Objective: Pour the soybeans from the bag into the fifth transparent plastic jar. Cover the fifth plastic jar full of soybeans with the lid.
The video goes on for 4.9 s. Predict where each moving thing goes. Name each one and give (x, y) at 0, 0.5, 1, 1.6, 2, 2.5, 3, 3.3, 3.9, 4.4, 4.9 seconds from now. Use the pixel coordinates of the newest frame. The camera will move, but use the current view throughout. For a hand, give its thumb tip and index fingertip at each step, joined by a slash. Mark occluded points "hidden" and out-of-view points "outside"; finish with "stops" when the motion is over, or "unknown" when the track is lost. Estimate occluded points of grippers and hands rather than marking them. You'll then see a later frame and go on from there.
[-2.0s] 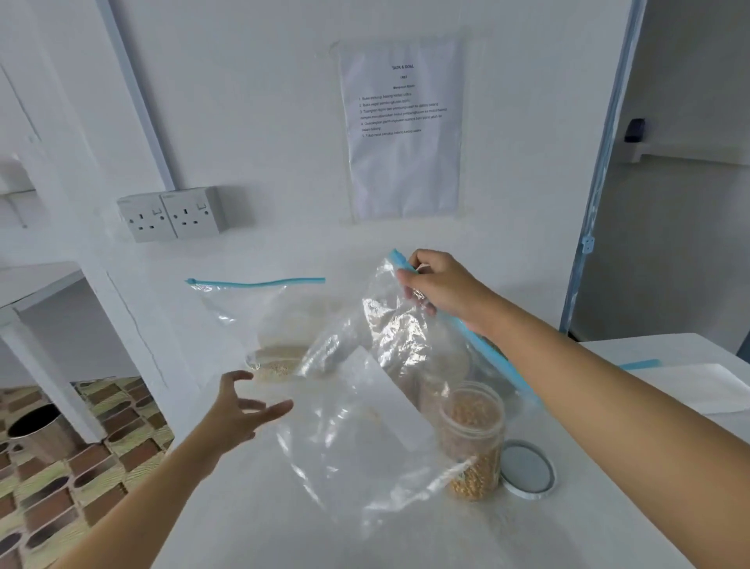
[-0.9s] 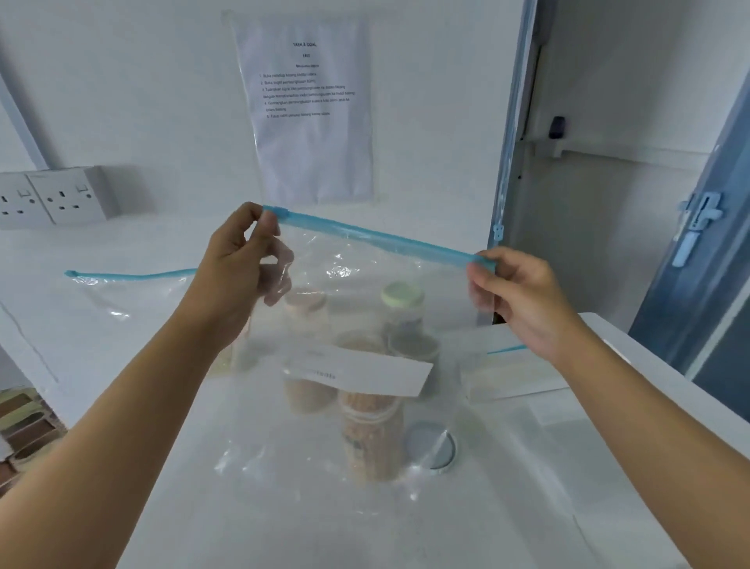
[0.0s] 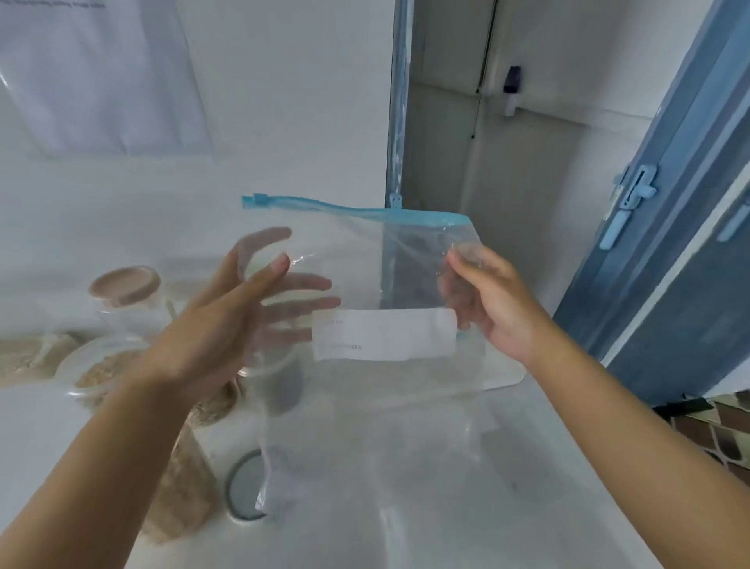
empty clear zip bag with blue seal: (373, 352) (463, 425) (458, 431) (458, 412) (443, 431) (448, 437) stops
long white tray: (410, 370) (410, 370) (420, 374) (377, 258) (397, 275) (416, 360) (432, 392) (438, 391) (445, 388) stops
pale blue jar lid: (255, 486) (255, 486) (255, 486) (255, 486) (255, 486) (255, 486) (255, 486) (255, 486) (255, 486) (259, 497) (211, 416)
left hand: (296, 259)/(298, 235) (411, 380)/(391, 345) (358, 409)/(355, 386) (328, 304)/(322, 307) (345, 320)/(338, 327) (370, 395)/(371, 397) (373, 427)/(378, 424) (363, 438)/(380, 416) (192, 398)/(198, 386) (152, 443)/(164, 405) (142, 474)/(142, 394)
right hand: (449, 252)/(444, 265) (495, 321)/(493, 327) (490, 338)/(493, 336) (487, 333)/(483, 337) (453, 353)/(464, 350) (494, 388)/(498, 370) (500, 450)/(510, 447) (490, 420)/(505, 431) (288, 449)/(286, 444) (225, 537)/(233, 466) (178, 416)/(191, 419)

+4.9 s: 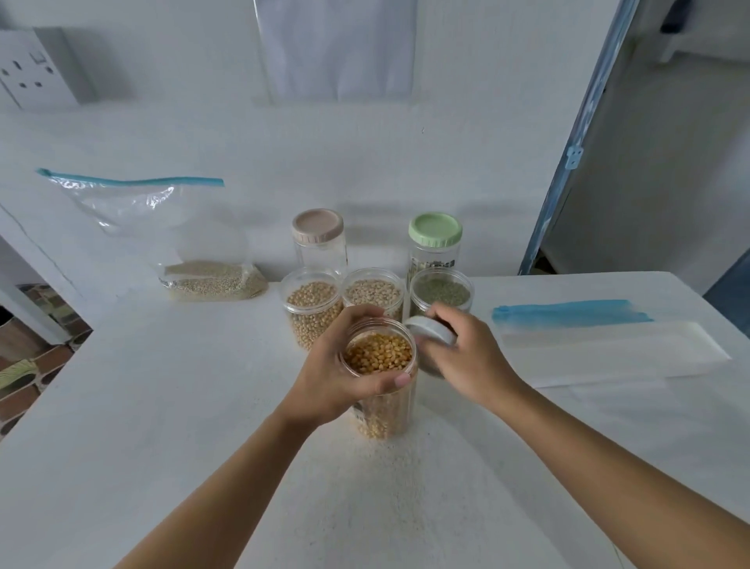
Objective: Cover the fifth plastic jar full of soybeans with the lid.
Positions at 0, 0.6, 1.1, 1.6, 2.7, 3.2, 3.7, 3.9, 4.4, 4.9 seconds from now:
clear plastic jar of yellow soybeans: (381, 382) (376, 395) (376, 398) (377, 393) (376, 395) (377, 396) (378, 396) (377, 395) (378, 399) (379, 403)
pale blue jar lid: (430, 340) (369, 351) (370, 359) (372, 352) (369, 357) stops
left hand: (404, 375)/(381, 313) (391, 403)/(380, 338) (392, 404)/(384, 339) (394, 403)/(385, 335) (395, 409)/(383, 339) (398, 404)/(386, 335) (399, 407)/(389, 336) (390, 405)/(394, 339) (388, 408)/(388, 345) (389, 410)/(391, 359)
right hand: (408, 336)/(421, 339) (344, 375)/(354, 337) (349, 391)/(328, 351) (341, 359)/(375, 325) (381, 393)/(325, 351) (357, 394)/(324, 340) (377, 398)/(330, 357) (333, 343)/(389, 322) (337, 375)/(332, 333) (338, 377)/(336, 349)

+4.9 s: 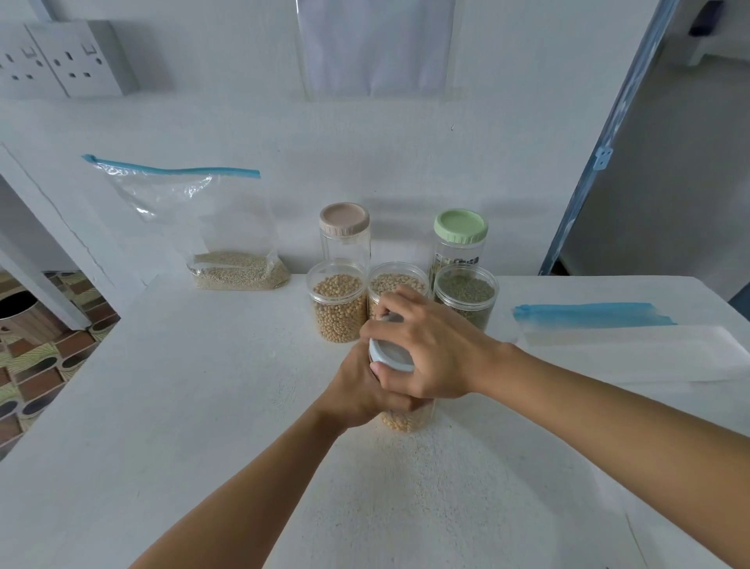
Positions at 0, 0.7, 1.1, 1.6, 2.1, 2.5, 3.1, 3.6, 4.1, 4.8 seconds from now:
clear plastic jar of yellow soybeans: (403, 393) (408, 389) (417, 382) (415, 229) (398, 193) (395, 238) (395, 250) stops
pale blue jar lid: (400, 347) (409, 344) (414, 335) (416, 172) (399, 163) (396, 210) (398, 224) stops
empty clear plastic jar: (347, 248) (347, 248) (347, 248) (347, 248) (347, 248) (347, 248) (347, 248) (339, 247) (318, 194) (339, 379)
pink jar lid: (345, 218) (345, 218) (345, 218) (345, 218) (345, 218) (345, 218) (345, 218) (337, 217) (318, 143) (336, 338)
left hand: (416, 399)/(420, 349) (370, 328)/(379, 327) (384, 314)/(401, 335) (386, 154)/(400, 190) (386, 144)/(383, 171) (382, 196)/(375, 216) (347, 206)/(347, 191) (300, 206)/(327, 220) (273, 157)/(293, 145) (331, 402)/(324, 324)
right hand: (370, 364)/(367, 337) (413, 333)/(402, 322) (400, 364)/(409, 314) (407, 182)/(417, 152) (382, 187)/(408, 147) (385, 228)/(404, 202) (373, 218)/(391, 183) (333, 237)/(339, 216) (325, 177)/(334, 153) (329, 367)/(355, 346)

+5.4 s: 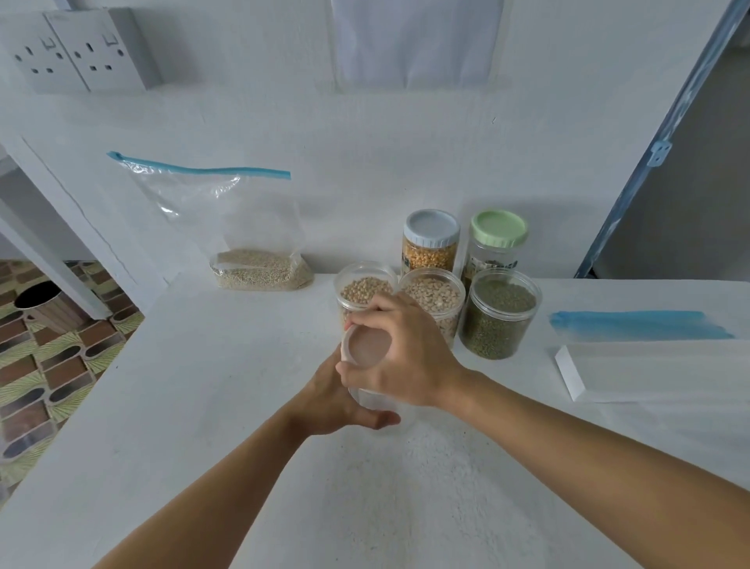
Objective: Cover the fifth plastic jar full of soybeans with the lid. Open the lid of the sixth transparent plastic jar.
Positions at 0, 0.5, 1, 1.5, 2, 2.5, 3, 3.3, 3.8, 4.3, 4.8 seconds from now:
empty clear plastic jar: (375, 387) (379, 390) (378, 391) (380, 389) (392, 371) (425, 373) (437, 379) stops
pink jar lid: (374, 347) (378, 349) (376, 360) (378, 356) (474, 304) (491, 407) (499, 414) stops
clear zip bag of rice grains: (231, 226) (231, 226) (231, 226) (231, 226) (231, 226) (231, 226) (231, 226) (231, 226) (221, 227) (218, 228) (224, 290)
left hand: (394, 411)/(382, 333) (391, 418)/(393, 344) (384, 418)/(390, 349) (389, 417)/(389, 349) (400, 416)/(397, 337) (433, 418)/(422, 345) (430, 376)/(411, 302) (282, 240)/(281, 251) (147, 171)/(145, 147) (124, 157)/(135, 157) (99, 157)/(104, 155)
right hand: (336, 367)/(345, 324) (349, 373)/(345, 326) (358, 388)/(332, 353) (364, 393)/(335, 344) (454, 276)/(445, 269) (492, 389)/(486, 374) (497, 308)/(483, 307) (386, 234)/(384, 242) (223, 183)/(229, 166) (236, 163)/(240, 173) (253, 164)/(249, 173)

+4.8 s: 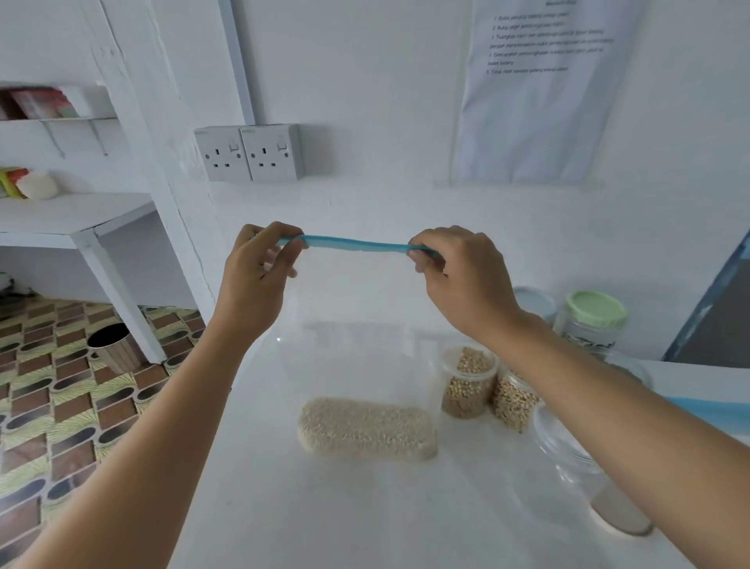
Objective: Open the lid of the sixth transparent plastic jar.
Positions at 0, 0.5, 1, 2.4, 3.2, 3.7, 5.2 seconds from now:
clear zip bag of rice grains: (361, 352) (398, 426) (395, 426) (404, 425) (400, 405) (406, 424) (416, 424)
left hand: (296, 239)/(307, 239) (324, 306)/(313, 289) (309, 305)/(297, 303) (283, 305)/(299, 311) (407, 338)/(406, 345) (435, 362)/(429, 396) (394, 359)/(384, 396)
right hand: (420, 250)/(412, 257) (458, 302)/(455, 311) (416, 307)/(403, 294) (489, 310)/(489, 305) (436, 243)/(434, 249) (422, 309)/(422, 334) (406, 275)/(453, 328)

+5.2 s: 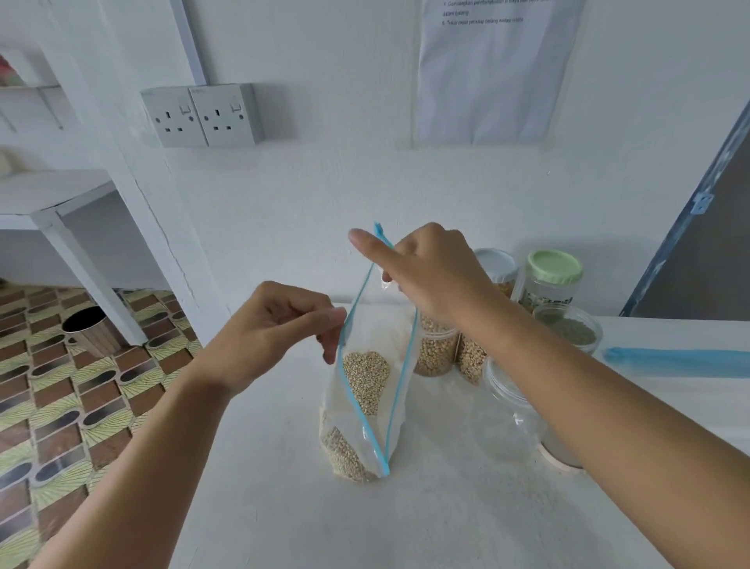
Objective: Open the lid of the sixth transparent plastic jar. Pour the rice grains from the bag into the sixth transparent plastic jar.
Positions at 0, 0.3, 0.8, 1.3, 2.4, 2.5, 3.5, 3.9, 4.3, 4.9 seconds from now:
clear zip bag of rice grains: (370, 375) (371, 368) (374, 354) (370, 311) (382, 330) (384, 330) (370, 295) (360, 271) (372, 234) (427, 223)
left hand: (341, 311)/(335, 348) (347, 296)/(356, 297) (347, 293)/(345, 300) (298, 248)/(300, 254) (280, 310)/(281, 307) (280, 309)/(279, 304) (252, 256)/(256, 263) (229, 205)/(229, 206) (227, 142)/(228, 142) (288, 93)/(293, 101)
right hand: (352, 230)/(405, 283) (396, 267)/(416, 275) (392, 239)/(399, 249) (392, 205)/(395, 219) (422, 238)/(427, 255) (426, 239)/(429, 253) (453, 198)/(451, 208) (486, 168)/(481, 176) (528, 128)/(516, 140) (626, 140)/(607, 164)

